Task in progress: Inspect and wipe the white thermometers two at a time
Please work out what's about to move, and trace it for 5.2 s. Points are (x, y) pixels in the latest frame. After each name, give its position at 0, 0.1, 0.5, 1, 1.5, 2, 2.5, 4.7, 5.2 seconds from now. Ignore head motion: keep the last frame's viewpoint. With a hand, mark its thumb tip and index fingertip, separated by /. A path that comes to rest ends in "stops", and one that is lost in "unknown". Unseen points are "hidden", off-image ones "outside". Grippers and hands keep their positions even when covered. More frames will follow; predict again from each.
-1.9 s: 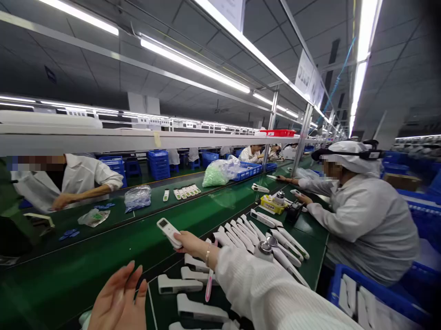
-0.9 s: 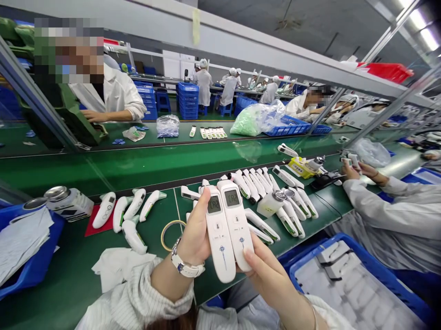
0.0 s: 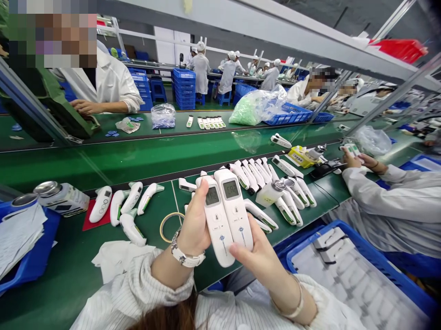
white infrared thermometer: (216, 220) (219, 219) (217, 218) (220, 208) (223, 208) (225, 208) (226, 217) (270, 238) hidden
white infrared thermometer: (235, 211) (234, 206) (238, 205) (234, 204) (236, 205) (244, 211) (246, 222) (275, 239) hidden
left hand: (205, 178)/(227, 180) (210, 182)/(219, 177) (205, 175)/(223, 180) (220, 189)/(202, 169) (222, 188)/(222, 178) (232, 192)/(221, 176) (235, 200)/(227, 180) (290, 315)/outside unknown
right hand: (229, 239)/(229, 212) (228, 231)/(230, 210) (244, 216)/(229, 206) (233, 237)/(238, 205) (230, 242)/(242, 203) (242, 232)/(236, 208) (237, 237)/(234, 212) (290, 252)/(275, 249) unknown

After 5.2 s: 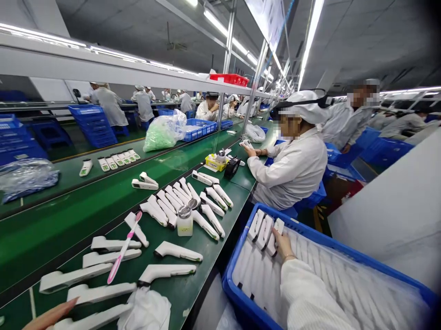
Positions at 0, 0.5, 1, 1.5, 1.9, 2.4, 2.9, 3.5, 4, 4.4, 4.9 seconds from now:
white infrared thermometer: (143, 185) (143, 185) (96, 197) (59, 325) outside outside outside (97, 329) (98, 318) (100, 309) (107, 308)
white infrared thermometer: (149, 180) (149, 180) (107, 190) (127, 276) (132, 303) (127, 310) (126, 312) (134, 300) (133, 288) (130, 290) (130, 296)

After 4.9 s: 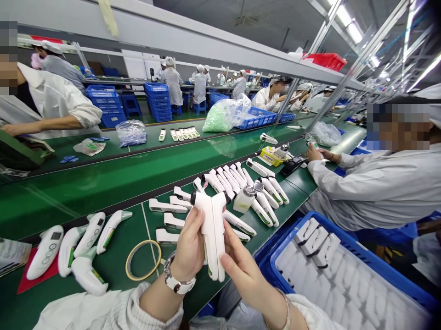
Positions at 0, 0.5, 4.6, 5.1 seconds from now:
white infrared thermometer: (208, 234) (209, 236) (209, 224) (217, 234)
white infrared thermometer: (219, 234) (220, 236) (232, 229) (230, 235)
left hand: (205, 208)/(213, 199) (217, 218)/(212, 201) (230, 221)/(217, 208) (234, 224)/(214, 207)
right hand: (222, 252)/(222, 217) (222, 253)/(223, 216) (239, 256)/(227, 227) (221, 270)/(217, 226)

